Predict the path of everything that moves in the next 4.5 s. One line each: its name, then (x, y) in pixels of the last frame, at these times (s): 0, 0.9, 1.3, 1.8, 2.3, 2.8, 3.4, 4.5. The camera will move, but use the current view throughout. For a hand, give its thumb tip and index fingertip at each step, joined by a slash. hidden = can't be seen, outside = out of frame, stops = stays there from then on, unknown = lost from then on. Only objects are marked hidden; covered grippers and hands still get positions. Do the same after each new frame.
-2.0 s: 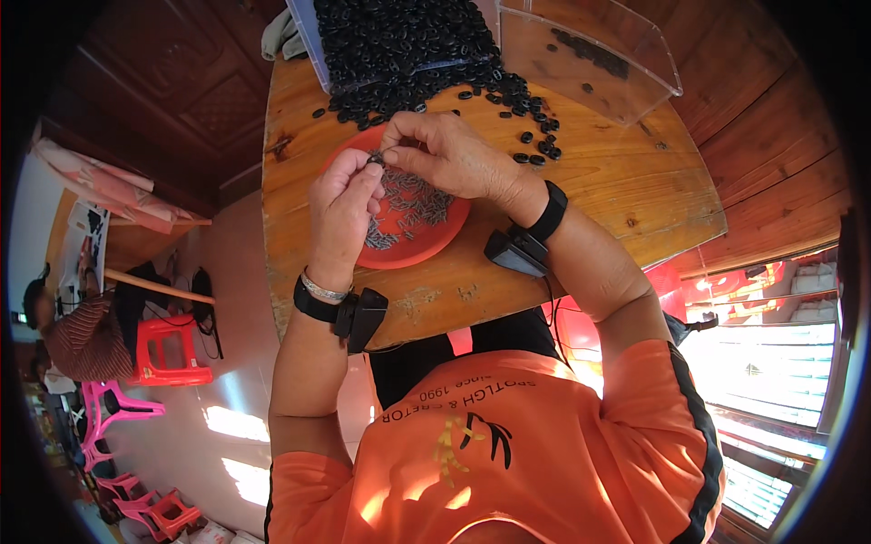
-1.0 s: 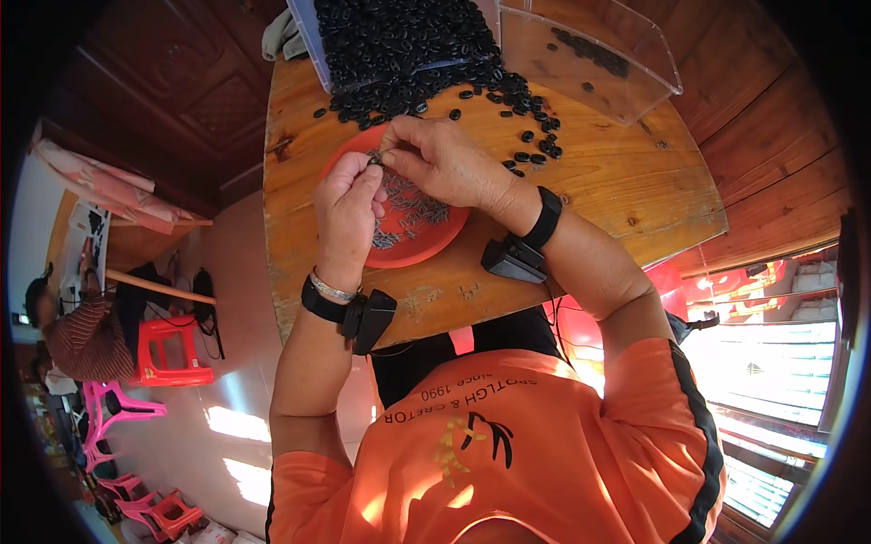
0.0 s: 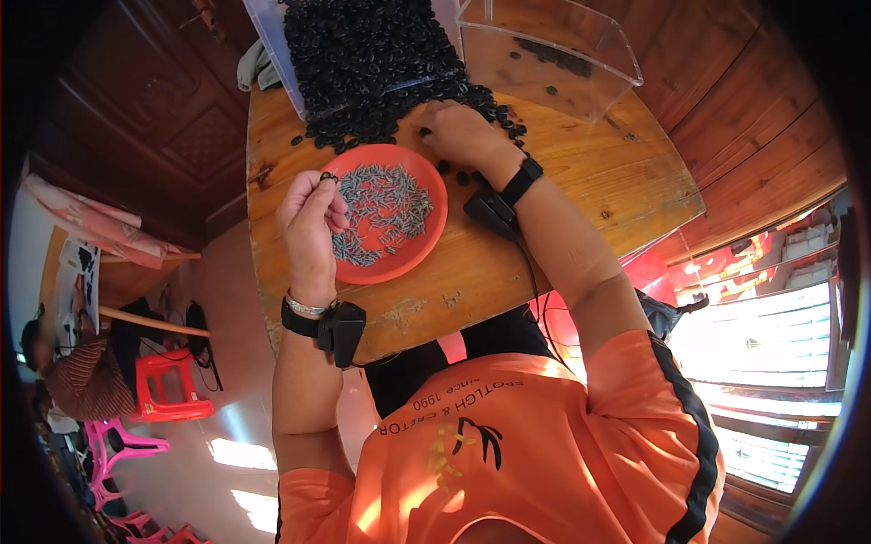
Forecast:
black oval plastic shell: (328, 177) (327, 181) (328, 180) (332, 183) (340, 186) stops
black oval plastic cap: (425, 131) (370, 153) (353, 168) (350, 167) (346, 167) (343, 178) stops
left hand: (326, 179)/(336, 186) (325, 185)/(336, 195) (325, 184)/(337, 192) (330, 187)/(340, 196) stops
right hand: (427, 127)/(423, 123) (375, 162)/(366, 149) (362, 180)/(356, 162) (363, 163)/(353, 158) (360, 170)/(351, 159) (356, 182)/(347, 170) (355, 191)/(348, 175) (352, 197)/(343, 175)

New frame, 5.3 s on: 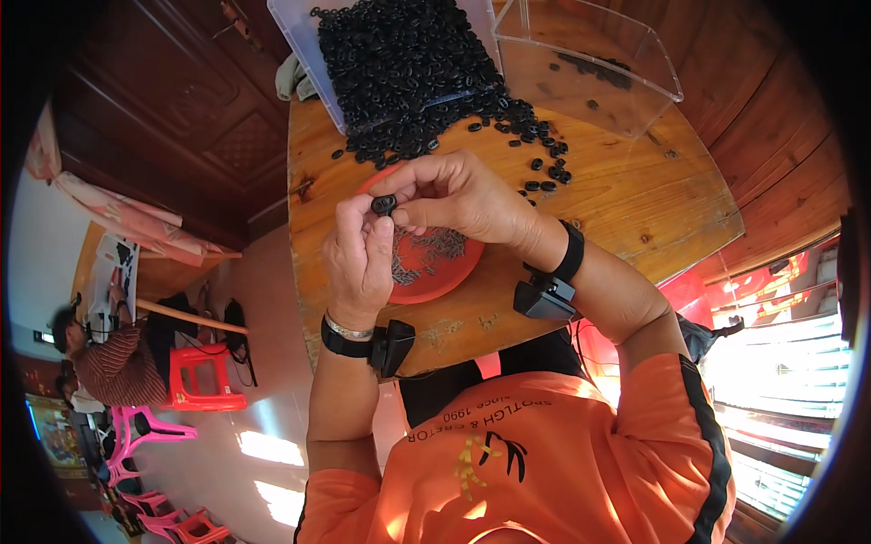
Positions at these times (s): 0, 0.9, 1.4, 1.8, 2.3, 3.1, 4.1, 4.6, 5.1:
black oval plastic shell: (382, 208) (366, 223) (370, 214) hidden hidden hidden hidden hidden hidden
black oval plastic cap: (385, 203) (369, 217) (371, 210) hidden hidden hidden hidden hidden hidden
black oval plastic shell: hidden hidden hidden hidden hidden hidden hidden (400, 205) (383, 201)
left hand: (382, 218)/(375, 201) (369, 224)/(369, 211) (366, 219)/(368, 207) (371, 204)/(369, 195) (383, 203)/(384, 204) (389, 203)/(389, 205) (412, 209)/(412, 209) (394, 208)/(400, 214) (384, 206)/(392, 207)
right hand: (397, 218)/(371, 192) (384, 224)/(361, 210) (380, 217)/(363, 210) (540, 16)/outside (567, 67)/(575, 63) (525, 134)/(528, 128) (429, 179)/(422, 172) (419, 212)/(421, 204) (435, 226)/(435, 215)

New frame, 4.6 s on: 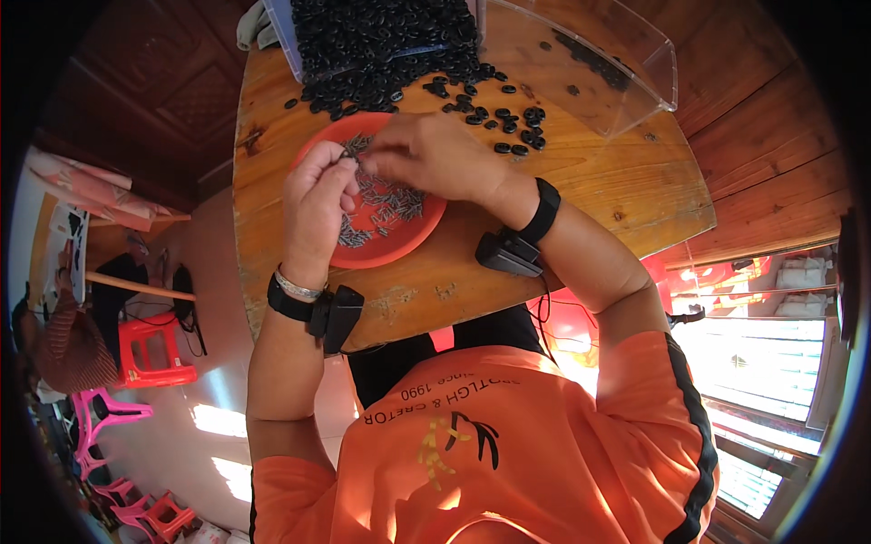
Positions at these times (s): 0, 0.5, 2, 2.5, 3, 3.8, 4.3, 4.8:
black oval plastic shell: (357, 159) (337, 154) (333, 156) (346, 167) (344, 163) (355, 172) (363, 172) (366, 173)
left hand: (349, 162)/(356, 169) (338, 159)/(347, 161) (332, 164)/(341, 167) (340, 168)/(350, 176) (337, 164)/(347, 169) (351, 177)/(353, 186) (359, 180)/(358, 187) (363, 179)/(363, 190)
right hand: (377, 168)/(380, 160) (393, 185)/(394, 173) (371, 164)/(373, 166) (370, 177)/(362, 171) (378, 157)/(368, 151) (382, 169)/(375, 163) (379, 171)/(366, 156) (379, 174)/(368, 160)

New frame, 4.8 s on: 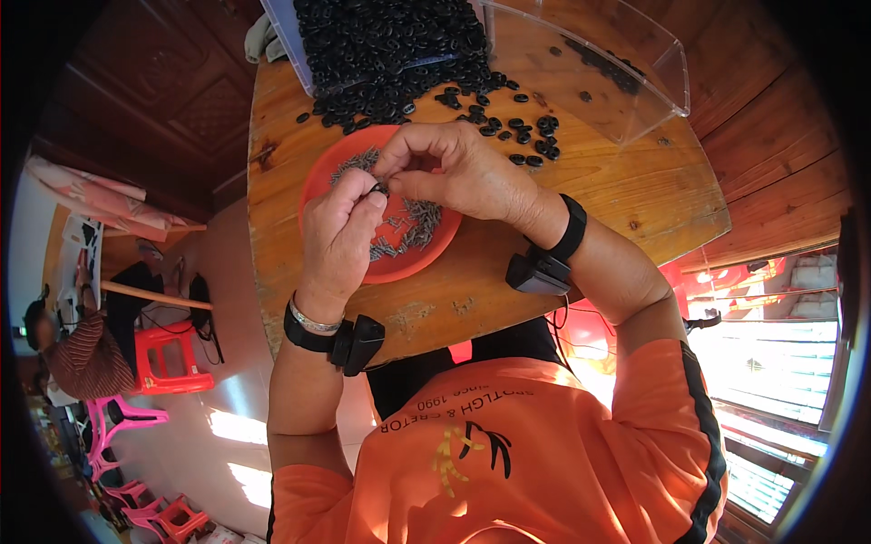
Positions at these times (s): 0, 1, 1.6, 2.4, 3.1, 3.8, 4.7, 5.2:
black oval plastic shell: (380, 189) (378, 187) (362, 179) (367, 180) (363, 181) (372, 181) stops
black oval plastic cap: hidden hidden hidden hidden (424, 126) (388, 165) (382, 170) (373, 172)
left hand: (377, 196)/(377, 206) (377, 194)/(380, 202) (358, 184)/(366, 190) (365, 184)/(369, 193) (361, 185)/(367, 193) (369, 187)/(375, 191) stops
right hand: (393, 190)/(381, 176) (393, 188)/(385, 175) (443, 119)/(437, 106) (493, 126)/(492, 118) (436, 124)/(429, 114) (404, 162)/(394, 153) (393, 174)/(389, 161) (380, 198)/(373, 168)

